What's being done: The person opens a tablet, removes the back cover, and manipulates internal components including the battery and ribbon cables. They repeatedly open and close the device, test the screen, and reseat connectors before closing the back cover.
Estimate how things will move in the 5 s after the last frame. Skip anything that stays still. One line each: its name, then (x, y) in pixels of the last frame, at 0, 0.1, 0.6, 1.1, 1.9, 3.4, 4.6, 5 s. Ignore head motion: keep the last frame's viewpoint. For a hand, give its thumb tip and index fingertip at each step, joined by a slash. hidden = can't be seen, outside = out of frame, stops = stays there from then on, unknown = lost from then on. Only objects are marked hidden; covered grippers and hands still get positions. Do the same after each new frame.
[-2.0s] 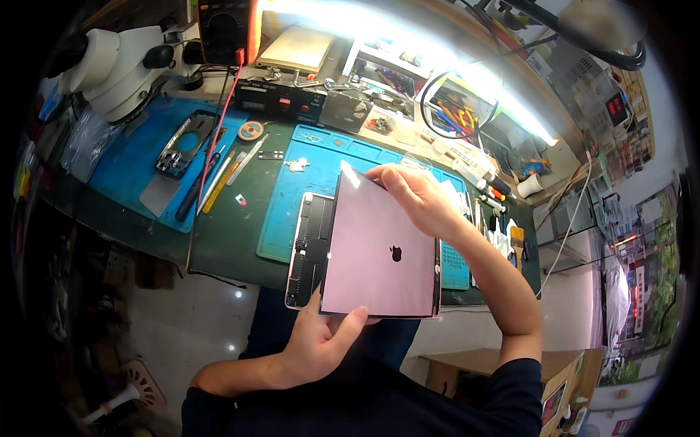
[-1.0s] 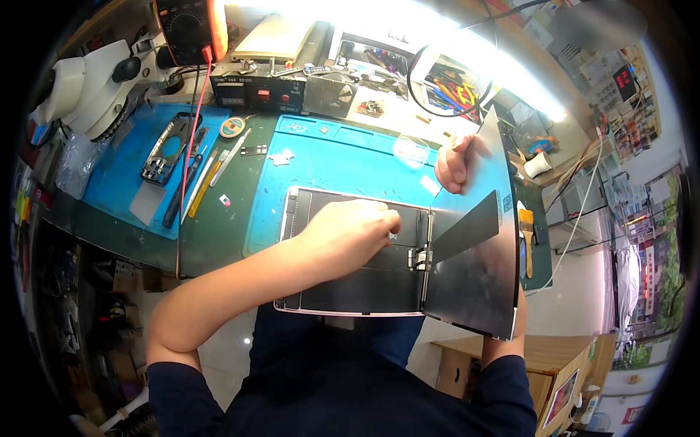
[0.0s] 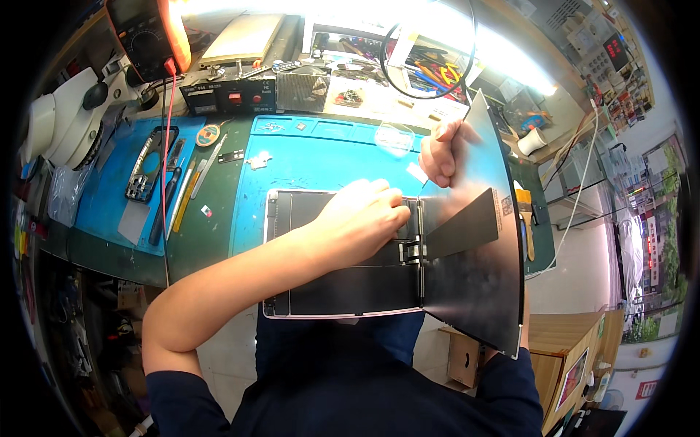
tablet display panel: (479, 235) (480, 236) (480, 236) (475, 235) (482, 234) (391, 218) (406, 223) (423, 227)
left hand: (390, 235)/(391, 224) (394, 236)/(393, 226) (393, 242)/(403, 241) (376, 255)/(399, 242) (393, 237)/(399, 240) (393, 210)/(398, 204) (390, 220)/(392, 211) (389, 244)/(391, 234)
right hand: (473, 119)/(431, 137) (473, 119)/(431, 136) (477, 120)/(434, 139) (475, 122)/(435, 140) (481, 120)/(438, 138) (434, 107)/(394, 104) (451, 112)/(409, 108) (468, 120)/(421, 115)

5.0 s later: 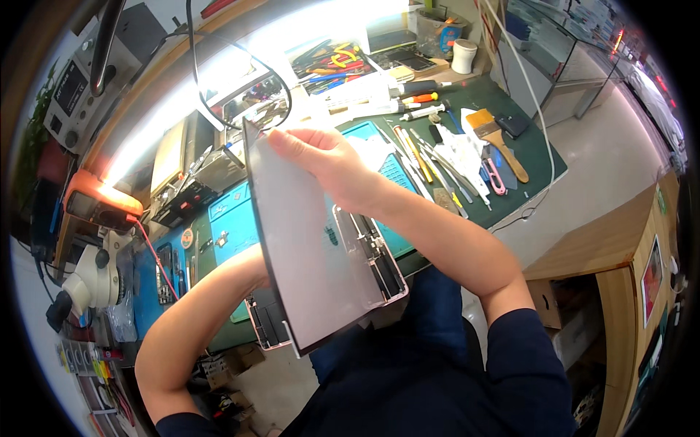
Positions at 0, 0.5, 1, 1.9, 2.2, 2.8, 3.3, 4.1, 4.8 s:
tablet display panel: (310, 240) (328, 230) (358, 216) (332, 221) (302, 246) (292, 251) (276, 268) (278, 270) (338, 219)
open tablet body with battery: (366, 257) (366, 257) (366, 257) (366, 257) (366, 257) (367, 268) (379, 268) (382, 271) (315, 273)
left hand: (336, 254)/(341, 242) (331, 247)/(329, 237) (338, 269)/(339, 262) (346, 274)/(342, 269) (344, 273)/(344, 262) (340, 277)/(342, 261) (340, 328)/(340, 307) (331, 332)/(332, 308) (339, 266)/(333, 257)
right hand: (276, 133)/(256, 155) (291, 123)/(276, 148) (307, 122)/(290, 152) (291, 119)/(277, 154) (268, 139)/(252, 160) (240, 162)/(240, 179) (214, 200)/(237, 207) (214, 204)/(234, 213) (284, 129)/(274, 157)

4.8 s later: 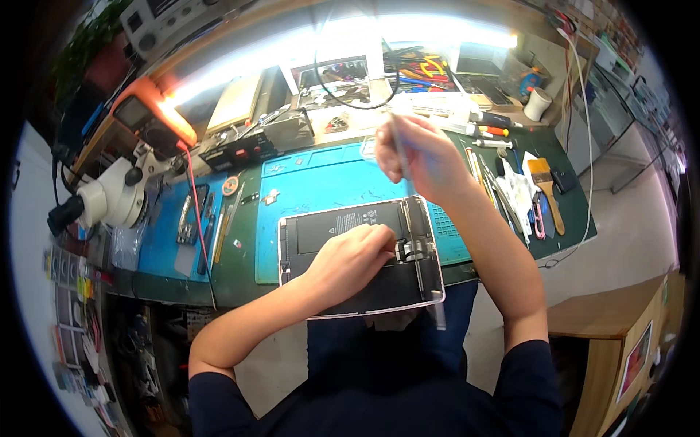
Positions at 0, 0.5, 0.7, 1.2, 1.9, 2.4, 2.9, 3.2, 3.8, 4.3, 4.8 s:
tablet display panel: (418, 213) (445, 212) (443, 209) (447, 208) (454, 210) (445, 210) (438, 212) (436, 209) (498, 182) (495, 183) (511, 184)
left hand: (386, 258)/(384, 248) (397, 260)/(389, 252) (395, 260)/(387, 256) (391, 266)/(389, 261) (387, 267)/(388, 263) (387, 254)/(387, 245) (387, 258)/(386, 258) (387, 263)/(387, 262) (260, 255)/(248, 229) (259, 293)/(245, 272) (368, 353)/(378, 346)
right hand: (396, 114)/(375, 136) (413, 114)/(396, 137) (412, 114)/(396, 138) (416, 113)/(399, 137) (418, 113)/(401, 137) (422, 113)/(403, 137) (420, 118)/(405, 135) (417, 118)/(403, 136) (515, 98)/(507, 117) (492, 123)/(500, 139) (516, 128)/(513, 135)

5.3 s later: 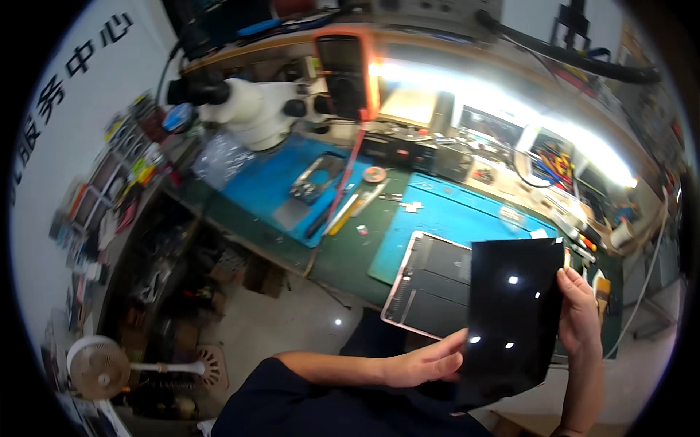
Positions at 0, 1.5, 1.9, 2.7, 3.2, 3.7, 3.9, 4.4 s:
tablet display panel: (512, 317) (226, 179) (254, 169) stops
open tablet body with battery: (432, 290) (432, 290) (432, 290) (431, 306) (422, 296) (418, 295) (425, 299) (427, 301)
crumpled white cloth: (594, 290) (594, 290) (594, 290) (594, 290) (622, 282) (596, 278) stops
thin translucent plastic card: hidden hidden hidden hidden hidden hidden (586, 354) (510, 313)
left hand: (456, 360)/(482, 334) (196, 187)/(203, 188) (252, 239)/(244, 216) (431, 344)/(446, 342) (412, 329)/(428, 332) (414, 327)/(423, 329) (418, 327)/(431, 330) (423, 322)/(442, 323)
right hand: (559, 269)/(546, 262) (575, 289)/(576, 284) (596, 291)/(598, 289) (596, 313)/(602, 306) (626, 285)/(627, 284) (575, 352)/(591, 333) (581, 375)/(589, 360) (515, 324)/(523, 307)

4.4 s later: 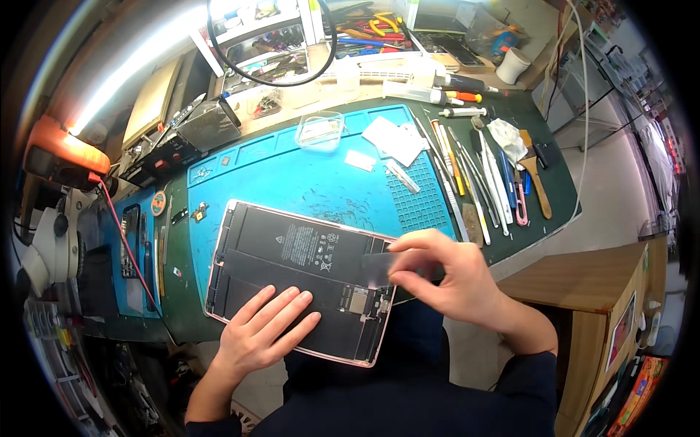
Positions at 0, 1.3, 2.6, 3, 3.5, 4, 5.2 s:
thin translucent plastic card: (385, 268) (358, 276) (362, 270) (360, 268) (368, 257) (374, 260) (365, 269)
left hand: (294, 325)/(315, 314) (302, 328)/(318, 318) (299, 327)/(315, 314) (298, 327)/(315, 314) (319, 360)/(310, 300) (342, 276)/(339, 265) (343, 284)/(341, 276)
right hand: (402, 277)/(400, 251) (392, 290)/(362, 264) (380, 278)/(357, 256) (380, 278)/(357, 254) (380, 277)/(364, 246) (377, 282)/(373, 253) (374, 284)/(379, 276)

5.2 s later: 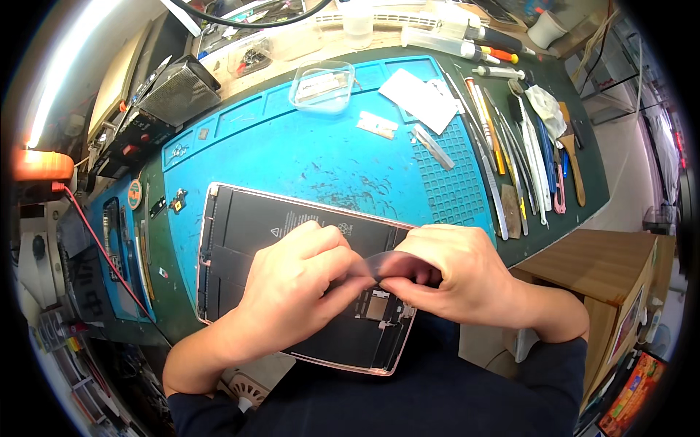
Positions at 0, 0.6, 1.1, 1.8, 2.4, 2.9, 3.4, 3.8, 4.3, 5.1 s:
thin translucent plastic card: (385, 264) (386, 262) (389, 264) (392, 256) (488, 143) (474, 149) (481, 151) (480, 155) stops
left hand: (357, 281)/(356, 275) (358, 283)/(352, 277) (360, 284)/(355, 276) (362, 279)/(361, 270) (163, 249)/(233, 200) (145, 303)/(129, 273) stops
right hand: (396, 283)/(402, 274) (393, 282)/(398, 273) (398, 282)/(397, 274) (403, 278)/(399, 268) (493, 159)/(495, 136) (490, 169)/(485, 138) (499, 167)/(489, 139) stops

